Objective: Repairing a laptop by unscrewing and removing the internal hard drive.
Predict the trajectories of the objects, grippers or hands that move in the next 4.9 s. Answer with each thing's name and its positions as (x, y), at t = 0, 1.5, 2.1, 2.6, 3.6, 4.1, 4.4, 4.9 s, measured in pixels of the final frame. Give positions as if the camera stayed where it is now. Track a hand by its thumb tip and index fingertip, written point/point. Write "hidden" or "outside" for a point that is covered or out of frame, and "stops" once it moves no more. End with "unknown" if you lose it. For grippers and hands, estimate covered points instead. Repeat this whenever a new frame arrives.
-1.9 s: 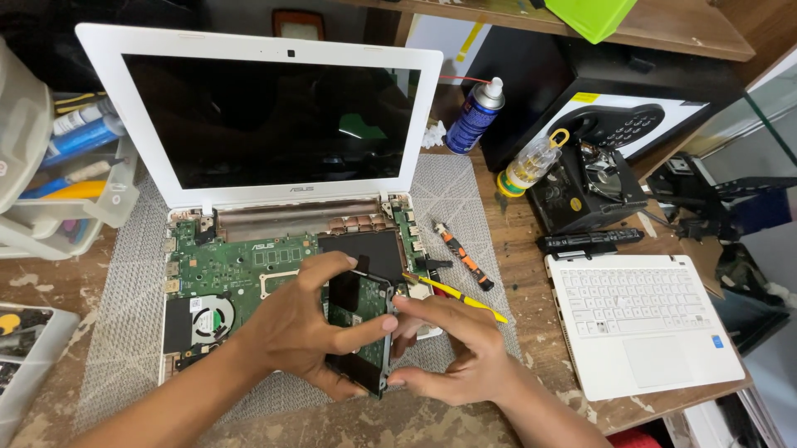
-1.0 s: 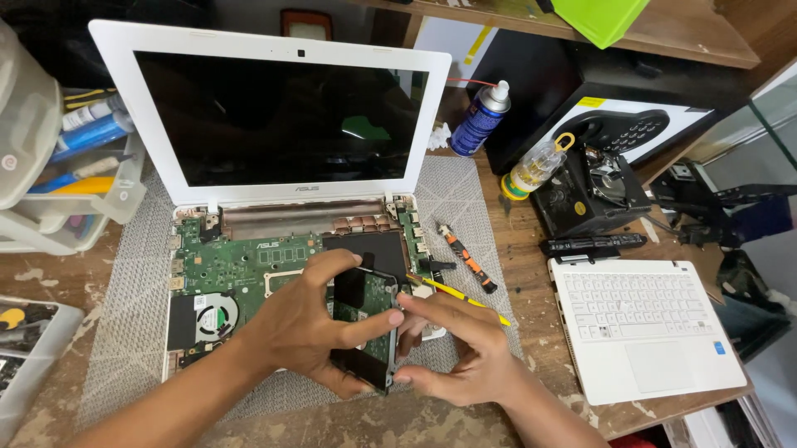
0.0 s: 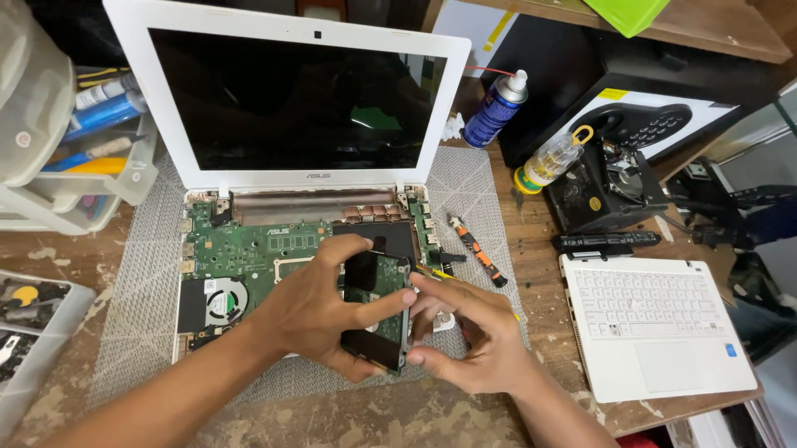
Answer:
laptop hard drive with metal bracket: (377, 310) (403, 282) (387, 284) (353, 289) (350, 298) (357, 296) (355, 300) (351, 300)
left hand: (379, 366)/(398, 301) (390, 365)/(370, 256) (393, 316)/(380, 268) (395, 295)/(334, 228) (392, 295)/(350, 286) (388, 298)/(354, 282) (376, 290)/(348, 285) (371, 285)/(352, 270)
right hand: (407, 356)/(413, 279) (437, 276)/(447, 271) (423, 285)/(429, 282) (390, 307)/(394, 306) (381, 324)/(393, 324) (396, 319)/(402, 319) (475, 235)/(483, 218) (471, 249)/(473, 241)

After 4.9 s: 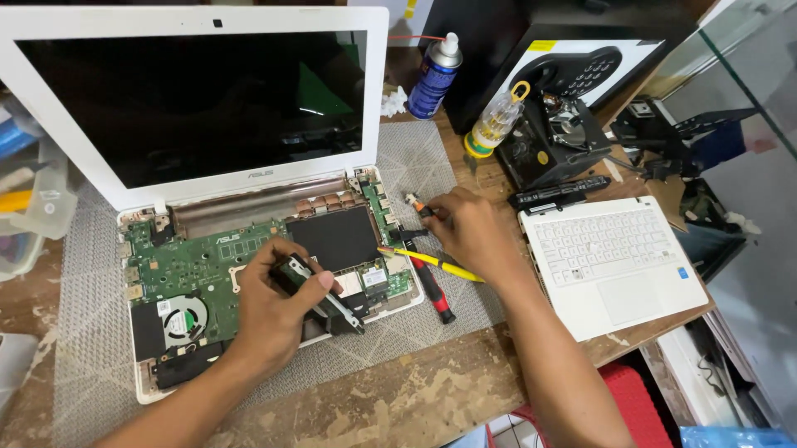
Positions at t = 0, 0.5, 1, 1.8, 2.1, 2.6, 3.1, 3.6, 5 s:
laptop hard drive with metal bracket: (314, 294) (317, 295) (320, 295) (322, 301) (323, 299) (326, 298) (328, 301) (331, 330) (334, 354)
orange and black screwdriver: (431, 215) (430, 215) (431, 246) (439, 226) (456, 234) (437, 216) (450, 213) (442, 226) (370, 287)
yellow toothbrush: (435, 263) (435, 263) (419, 253) (458, 259) (430, 231) stops
left hand: (332, 276)/(310, 263) (336, 280)/(304, 270) (341, 286)/(307, 269) (344, 288)/(311, 276) (347, 287)/(314, 277) (346, 283)/(314, 268) (349, 291)/(319, 269) (350, 322)/(350, 280) (356, 362)/(389, 286)
right hand: (429, 222)/(430, 213) (430, 221)/(432, 218) (416, 261)/(419, 253) (440, 221)/(423, 222) (441, 238)/(439, 212) (411, 237)/(409, 244) (422, 230)/(416, 240) (421, 238)/(404, 239) (393, 249)/(384, 240)

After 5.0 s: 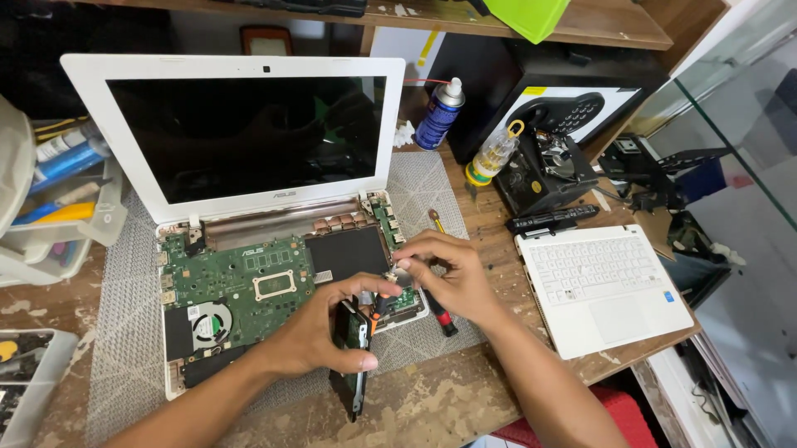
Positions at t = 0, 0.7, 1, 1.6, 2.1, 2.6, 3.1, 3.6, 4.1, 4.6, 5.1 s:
laptop hard drive with metal bracket: (351, 353) (352, 353) (351, 351) (342, 346) (338, 314) (333, 303) (335, 305) (340, 299) (337, 297) (335, 299) (314, 288)
orange and black screwdriver: (382, 296) (384, 296) (382, 292) (372, 289) (406, 259) (420, 271) (424, 279) (412, 273) (394, 278) (415, 273) (409, 271)
left hand: (372, 359)/(399, 296) (374, 357)/(399, 297) (375, 354)/(398, 297) (371, 342)/(389, 282) (365, 311)/(341, 285) (357, 303)/(326, 276) (360, 311)/(327, 284) (368, 295)/(330, 277) (368, 296)/(324, 272) (365, 297)/(323, 272) (347, 282)/(316, 251)
right hand: (403, 264)/(395, 255) (405, 262)/(390, 262) (411, 259)/(390, 250) (368, 306)/(364, 234) (406, 266)/(400, 241) (408, 277)/(405, 266) (416, 284)/(409, 274) (381, 300)/(379, 281) (365, 315)/(374, 300) (389, 291)/(383, 277) (399, 279)/(395, 264)

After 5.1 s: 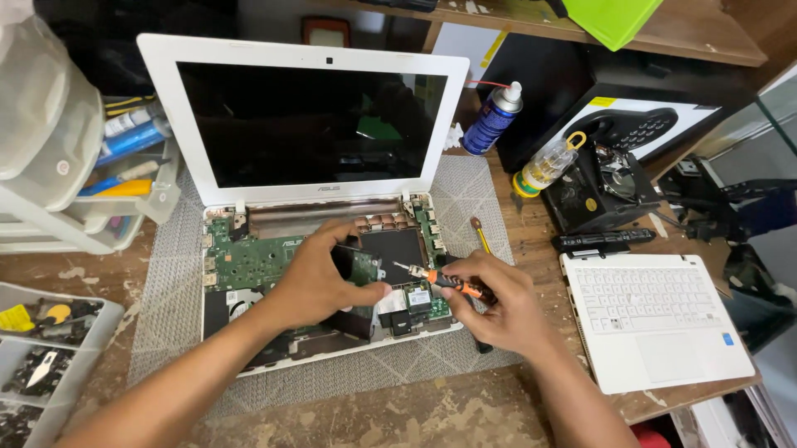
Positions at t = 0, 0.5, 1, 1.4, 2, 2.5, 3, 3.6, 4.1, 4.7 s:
laptop hard drive with metal bracket: (354, 289) (348, 289) (355, 295) (352, 294) (351, 298) (382, 324) (379, 320) (363, 304) stops
orange and black screwdriver: (453, 283) (449, 280) (445, 282) (441, 280) (438, 283) (466, 295) (465, 295) (449, 291) (444, 289) (443, 286)
left hand: (388, 287)/(359, 251) (390, 280)/(370, 257) (390, 288)/(366, 261) (389, 289)/(362, 260) (391, 291)/(364, 260) (415, 333)/(383, 298) (410, 320)/(375, 289) (393, 307)/(367, 270) stops
right hand: (442, 289)/(439, 274) (441, 286)/(435, 273) (436, 287)/(430, 275) (439, 287)/(432, 284) (437, 289)/(430, 286) (450, 303)/(448, 287) (453, 306)/(456, 293) (439, 298)/(438, 288) (442, 295)/(446, 297) (437, 289)/(435, 288)

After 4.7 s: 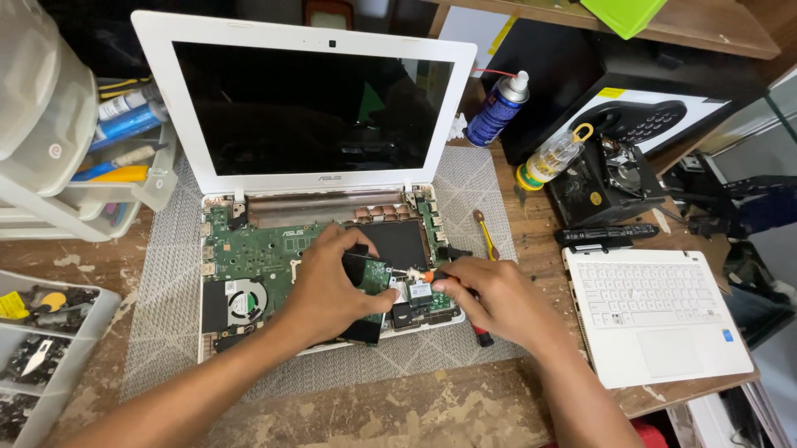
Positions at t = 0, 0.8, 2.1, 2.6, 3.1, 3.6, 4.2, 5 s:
laptop hard drive with metal bracket: (365, 296) (363, 297) (364, 298) (363, 297) (365, 297) (364, 298) (364, 297) (372, 278)
left hand: (392, 297)/(370, 260) (392, 294)/(372, 259) (393, 295)/(373, 260) (394, 294)/(374, 258) (394, 297)/(374, 261) (391, 300)/(373, 263) (394, 295)/(375, 261) (399, 266)/(371, 248)
right hand: (440, 282)/(437, 281) (439, 289)/(440, 282) (439, 292)/(439, 276) (437, 289)/(435, 278) (429, 288)/(421, 272) (439, 286)/(420, 282) (433, 288)/(417, 276) (415, 303)/(415, 293)

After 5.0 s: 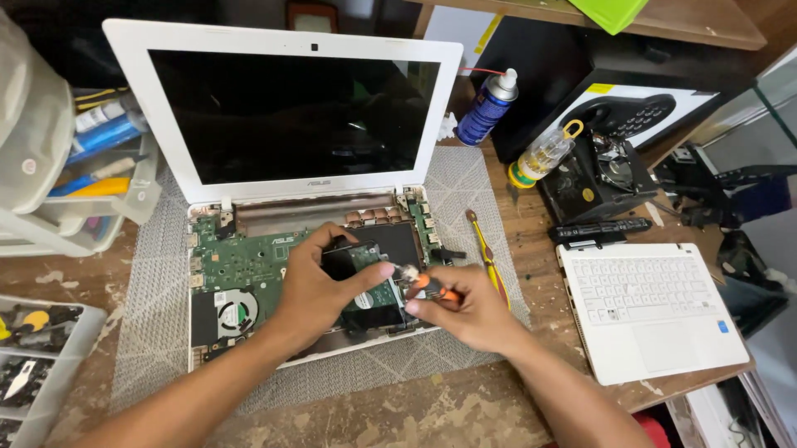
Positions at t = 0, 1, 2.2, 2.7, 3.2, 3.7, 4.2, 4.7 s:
laptop hard drive with metal bracket: (364, 286) (388, 284) (374, 269) (369, 266) (353, 267) (343, 267) (373, 269) (383, 274)
orange and black screwdriver: (433, 287) (450, 267) (437, 285) (430, 292) (443, 288) (493, 275) (489, 277) (463, 278)
left hand: (390, 274)/(361, 256) (382, 266)/(370, 245) (384, 271)/(384, 268) (402, 297)/(382, 264) (392, 309)/(372, 261) (381, 303)/(352, 261) (394, 284)/(339, 198) (406, 292)/(406, 272)
right hand: (409, 310)/(408, 299) (433, 274)/(428, 289) (415, 292)/(421, 305) (405, 299)/(412, 305) (421, 300)/(421, 282) (492, 281)/(499, 273) (488, 288)/(490, 276) (454, 285)/(457, 275)

